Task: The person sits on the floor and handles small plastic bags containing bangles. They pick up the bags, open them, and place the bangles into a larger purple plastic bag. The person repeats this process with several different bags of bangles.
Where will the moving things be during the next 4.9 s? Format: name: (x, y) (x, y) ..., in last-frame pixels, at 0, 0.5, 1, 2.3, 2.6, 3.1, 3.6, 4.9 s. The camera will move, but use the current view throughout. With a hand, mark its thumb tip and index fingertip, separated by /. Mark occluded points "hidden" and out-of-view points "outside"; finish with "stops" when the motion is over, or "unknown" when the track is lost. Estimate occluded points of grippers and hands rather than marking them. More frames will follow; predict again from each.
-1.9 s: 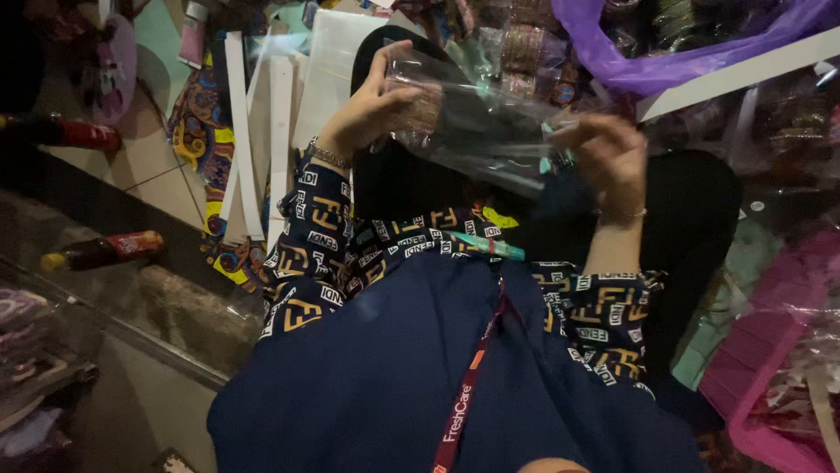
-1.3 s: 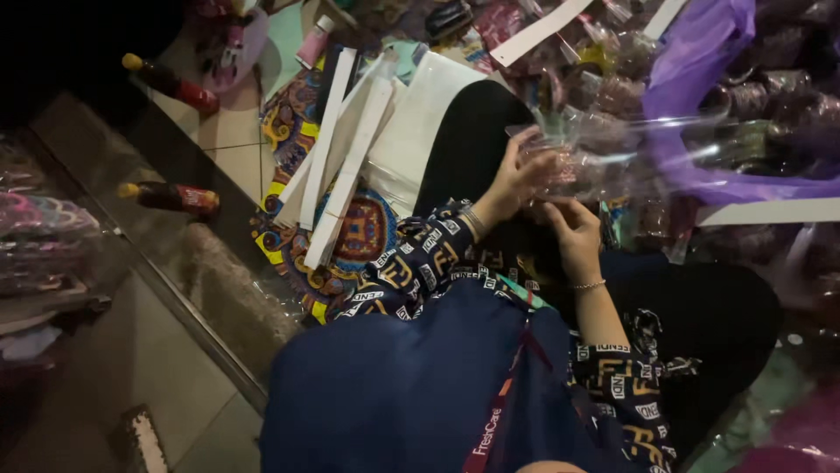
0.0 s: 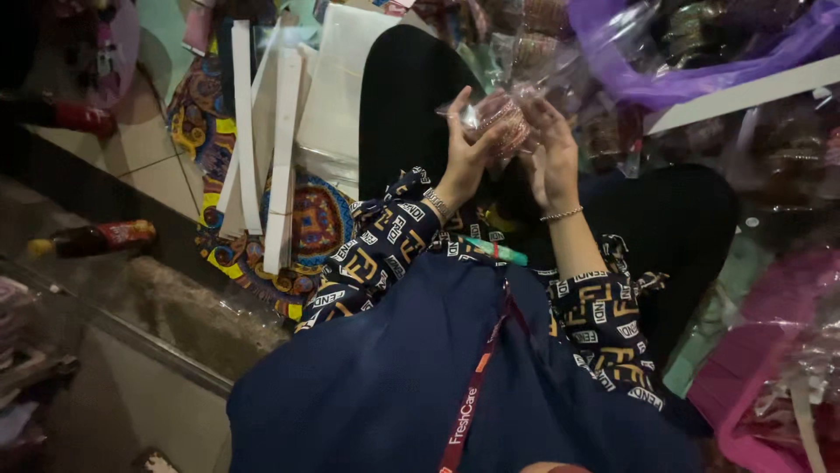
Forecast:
clear bag of pink bangles: (501, 121) (505, 158) (447, 170) (439, 174) (445, 176) (445, 173) (440, 172) (441, 180)
left hand: (506, 126)/(467, 85) (490, 113)/(496, 112) (416, 121)/(410, 125) (432, 127)/(436, 120) (439, 131)/(441, 123) (442, 141)/(435, 114) (441, 132)/(439, 108) (421, 144)/(432, 130)
right hand: (545, 117)/(538, 98) (531, 133)/(519, 131) (479, 157)/(463, 156) (465, 170)/(461, 154) (468, 170)/(469, 160) (474, 164)/(473, 151) (464, 157)/(458, 149) (465, 163)/(457, 156)

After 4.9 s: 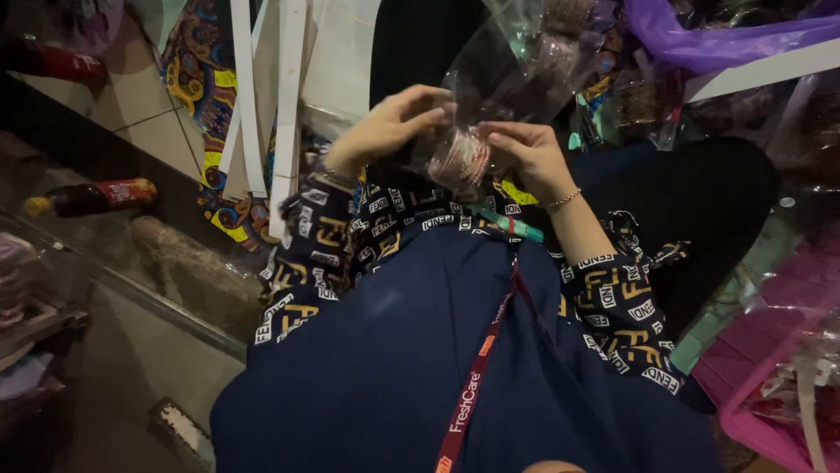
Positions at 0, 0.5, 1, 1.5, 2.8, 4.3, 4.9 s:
clear bag of pink bangles: (462, 156) (451, 163) (446, 177) (453, 181) (458, 176) (476, 152) (495, 71)
left hand: (444, 117)/(455, 100) (433, 112)/(445, 111) (421, 129)/(442, 114) (398, 135)/(440, 123) (413, 133)/(446, 122) (470, 119)/(467, 104) (470, 35)/(461, 24)
right hand: (489, 138)/(480, 129) (493, 142)/(479, 125) (504, 134)/(486, 116) (526, 123)/(495, 114) (515, 145)/(490, 127) (517, 132)/(519, 94) (561, 3)/outside

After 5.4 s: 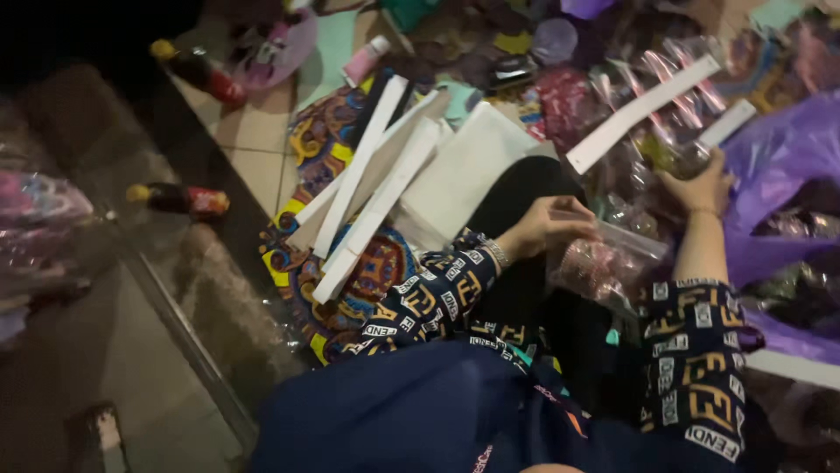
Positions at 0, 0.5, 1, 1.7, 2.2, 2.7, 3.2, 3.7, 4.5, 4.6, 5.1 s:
clear bag of pink bangles: (597, 264) (588, 263) (622, 247) (729, 246) (715, 203) (711, 150) (674, 92) (670, 186) (544, 311) (542, 315) (545, 320)
cardboard strip with attached bangle packets: (669, 171) (699, 190) (694, 266) (698, 291) (678, 265) (663, 228) (649, 191) (651, 202) stops
left hand: (592, 230)/(590, 221) (586, 228)/(585, 215) (628, 208)/(629, 187) (740, 217)/(742, 192) (721, 180)/(707, 163) (721, 119)/(722, 98) (673, 52)/(678, 43) (664, 165)/(672, 152) (559, 285)/(571, 262) (536, 212)/(542, 207) (562, 100)/(542, 116)
right hand: (658, 173)/(713, 148) (681, 192)/(737, 166) (639, 250)/(704, 254) (635, 283)/(688, 300) (731, 329)/(728, 317) (627, 290)/(697, 288) (618, 270)/(675, 251) (684, 285)/(694, 270) (567, 295)/(570, 282) (565, 303)/(564, 290) (567, 301)/(563, 289)

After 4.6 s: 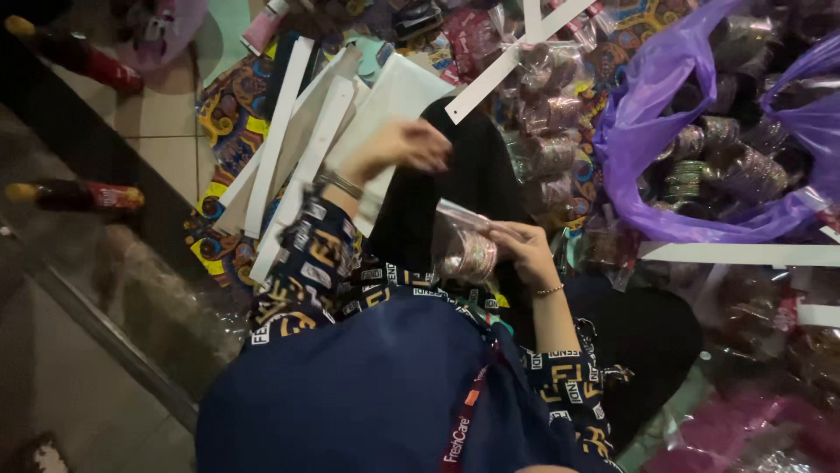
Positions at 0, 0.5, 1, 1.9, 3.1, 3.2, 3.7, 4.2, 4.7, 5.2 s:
clear bag of pink bangles: (469, 252) (474, 257) (471, 263) (464, 259) (474, 266) (473, 263) (475, 265) (490, 243) (524, 244) (540, 276)
small red label: hidden hidden (448, 58) (439, 145) (486, 240) (484, 230) (483, 229) (494, 209) (540, 223) hidden
small teal stapler: (567, 247) (567, 247) (567, 247) (567, 247) (567, 247) (567, 247) (568, 236) (569, 226) (586, 238) (610, 239)
left hand: (441, 148)/(448, 144) (468, 48)/(451, 66) (461, 66)/(451, 63) (416, 141)/(445, 118) (475, 243)/(474, 237) (474, 239)/(472, 235) (475, 240)/(472, 237) (485, 219)/(484, 212) (525, 227)/(534, 220) (559, 261)/(567, 249)
right hand: (487, 236)/(486, 225) (491, 235)/(487, 225) (488, 240)/(484, 233) (488, 245)/(486, 235) (494, 242)/(505, 235) (511, 248)/(514, 230) (529, 232)/(531, 218) (556, 227)/(568, 222) (566, 230)/(594, 213) (606, 226)/(600, 229)

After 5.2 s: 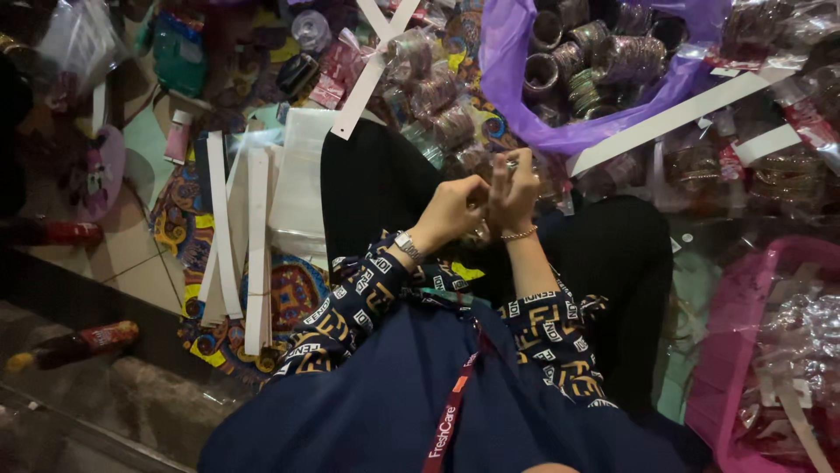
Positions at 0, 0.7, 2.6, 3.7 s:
clear bag of pink bangles: (479, 229) (471, 189) (457, 13) (496, 107)
cardboard strip with attached bangle packets: (433, 95) (433, 95) (469, 83) (482, 162)
small teal stapler: (509, 166) (535, 163) (520, 178) hidden
left hand: (489, 208)/(489, 193) (453, 192)/(456, 182) outside (488, 65)/(465, 57)
right hand: (500, 156)/(504, 163) (561, 149)/(554, 146) (515, 194)/(515, 173) (509, 39)/(541, 57)

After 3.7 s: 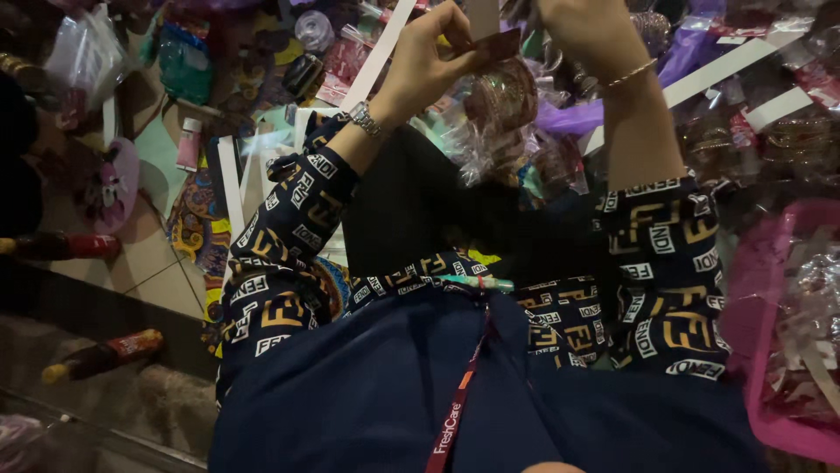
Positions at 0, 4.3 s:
cardboard strip with attached bangle packets: (492, 147) (442, 84)
right hand: (511, 24)/(544, 39) (496, 162)/(504, 148)

